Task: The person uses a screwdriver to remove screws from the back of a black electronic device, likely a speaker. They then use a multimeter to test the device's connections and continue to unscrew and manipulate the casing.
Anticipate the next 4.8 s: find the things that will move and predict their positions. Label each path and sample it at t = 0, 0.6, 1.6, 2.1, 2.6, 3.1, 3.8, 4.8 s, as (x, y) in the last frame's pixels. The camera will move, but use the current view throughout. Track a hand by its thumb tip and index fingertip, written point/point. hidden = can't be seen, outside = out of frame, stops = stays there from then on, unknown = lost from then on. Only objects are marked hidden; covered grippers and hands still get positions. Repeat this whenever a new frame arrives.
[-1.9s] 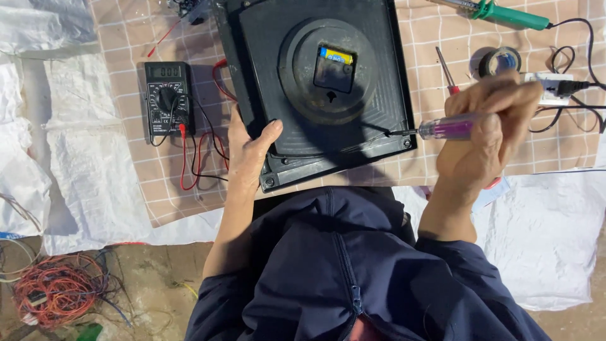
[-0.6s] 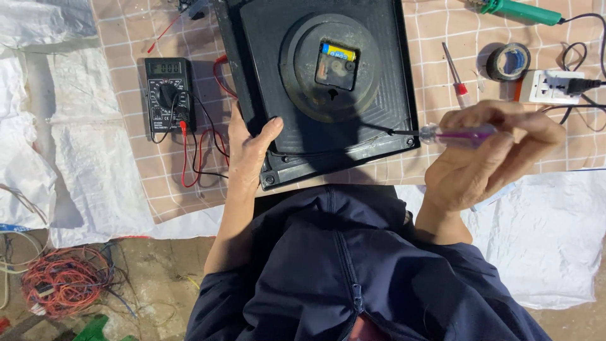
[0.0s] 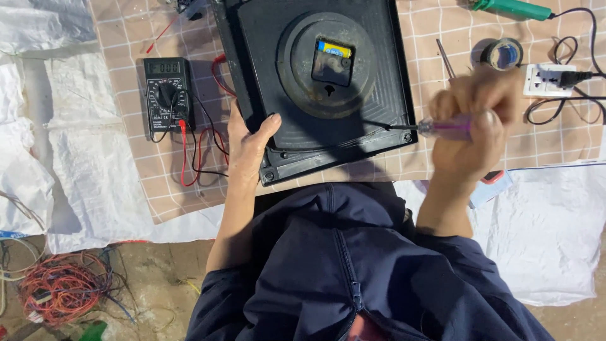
purple-handled screwdriver: (437, 128) (431, 136) (428, 126) (442, 123) (453, 127) (443, 128) (444, 152) (427, 156)
left hand: (277, 114)/(243, 90) (276, 115)/(239, 95) (277, 118)/(237, 98) (276, 117)/(242, 93) (277, 117)/(240, 94) (278, 116)/(237, 97) (278, 117)/(235, 97) (278, 119)/(258, 92)
right hand: (479, 103)/(483, 105) (443, 121)/(462, 122) (470, 132)/(476, 110) (489, 110)/(476, 102) (517, 137)/(472, 112) (498, 119)/(502, 118) (497, 147)/(495, 144) (460, 153)/(448, 152)

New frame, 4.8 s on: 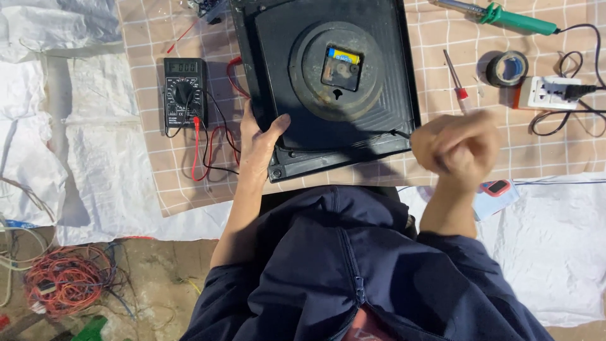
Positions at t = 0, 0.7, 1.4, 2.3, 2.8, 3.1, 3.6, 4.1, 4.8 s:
purple-handled screwdriver: (431, 148) (433, 147) (440, 131) (430, 138) (438, 148) (440, 148) (429, 137) (434, 145) (435, 144)
left hand: (288, 115)/(271, 88) (289, 114)/(258, 90) (289, 112)/(257, 89) (336, 129)/(317, 92) (441, 158)/(451, 133) (455, 168)/(476, 109) (437, 151)/(442, 119) (449, 153)/(446, 130) (444, 159)/(452, 135)
right hand: (462, 145)/(450, 144) (481, 140)/(513, 126) (483, 111)/(506, 103) (470, 149)/(425, 117) (525, 131)/(492, 89) (487, 142)/(477, 103) (528, 115)/(538, 48) (430, 133)/(446, 124) (448, 141)/(454, 126)

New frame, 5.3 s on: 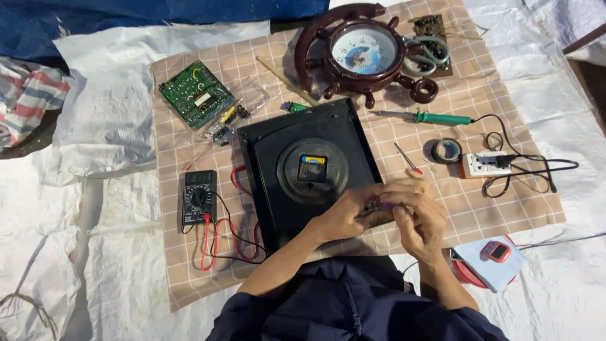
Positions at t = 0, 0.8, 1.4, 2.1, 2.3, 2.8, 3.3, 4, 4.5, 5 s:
purple-handled screwdriver: (383, 205) (383, 208) (374, 211) (386, 207) (383, 215) (381, 220) (372, 221) (379, 212) stops
left hand: (396, 216)/(395, 203) (396, 220)/(391, 207) (398, 221)/(389, 205) (399, 220)/(395, 197) (393, 221)/(394, 211) (395, 226)/(398, 217) (386, 223)/(382, 221) (394, 219)/(392, 203) (392, 222)/(392, 213) (392, 221)/(386, 208)
right hand: (391, 208)/(383, 196) (388, 213)/(391, 196) (387, 213)/(387, 200) (394, 206)/(411, 189) (385, 217)/(380, 201) (406, 229)/(388, 238) (374, 220)/(365, 234) (393, 199)/(387, 197) (387, 205)/(376, 205) (387, 209)/(372, 208)

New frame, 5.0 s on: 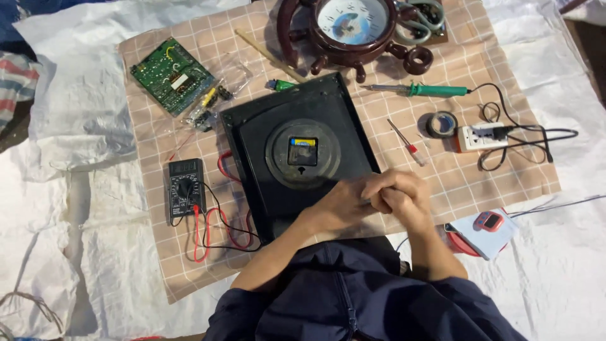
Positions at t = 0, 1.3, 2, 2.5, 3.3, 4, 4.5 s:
purple-handled screwdriver: (373, 200) (356, 180) (376, 188) (398, 208) (372, 210) (380, 187) (363, 194)
left hand: (389, 204)/(382, 191) (388, 179)/(370, 174) (399, 197)/(387, 181) (405, 207)/(413, 190) (373, 207)/(380, 203) (378, 199)/(379, 192) (381, 205)/(381, 183)
right hand: (384, 194)/(368, 194) (425, 176)/(418, 170) (461, 191)/(454, 188) (406, 208)/(408, 207) (369, 229)/(372, 228) (397, 194)/(378, 192) (369, 196)/(359, 169)

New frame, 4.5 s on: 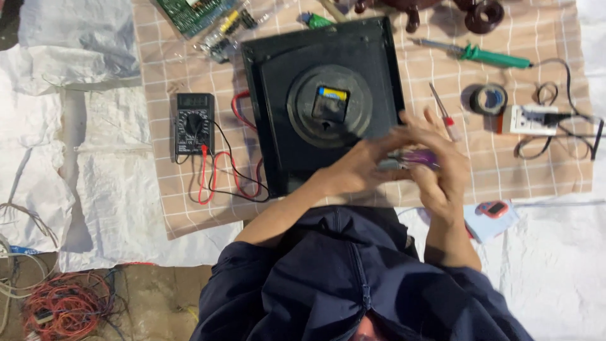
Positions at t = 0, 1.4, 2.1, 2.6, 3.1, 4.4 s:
purple-handled screwdriver: (401, 161) (398, 158) (388, 152) (405, 155) (409, 158) (417, 157)
left hand: (414, 176)/(420, 152) (416, 173)/(417, 148) (417, 170)/(411, 144) (414, 168)/(416, 148) (419, 173)/(421, 146) (430, 173)/(428, 150)
right hand: (416, 164)/(408, 131) (416, 164)/(430, 139) (429, 158)/(431, 138) (413, 162)/(425, 136) (417, 160)/(428, 137) (440, 162)/(443, 137)

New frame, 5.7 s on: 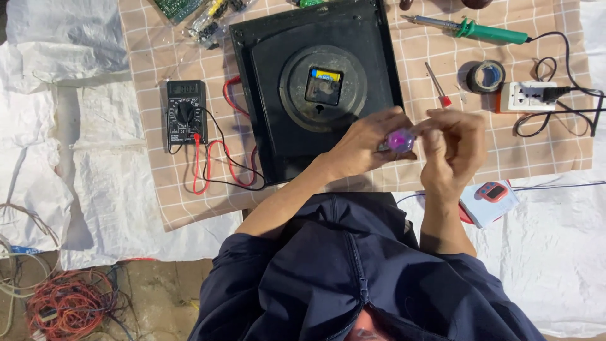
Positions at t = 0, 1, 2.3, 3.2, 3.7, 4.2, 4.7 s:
purple-handled screwdriver: (394, 142) (475, 151) (469, 149) stops
left hand: (417, 154)/(413, 129) (355, 144)/(360, 144) (385, 129)/(386, 134) (393, 130)/(385, 130) (388, 132)/(381, 130) (401, 133)/(392, 132) (338, 145)/(341, 153)
right hand: (425, 138)/(436, 118) (548, 150)/(537, 153) (536, 146)/(527, 146) stops

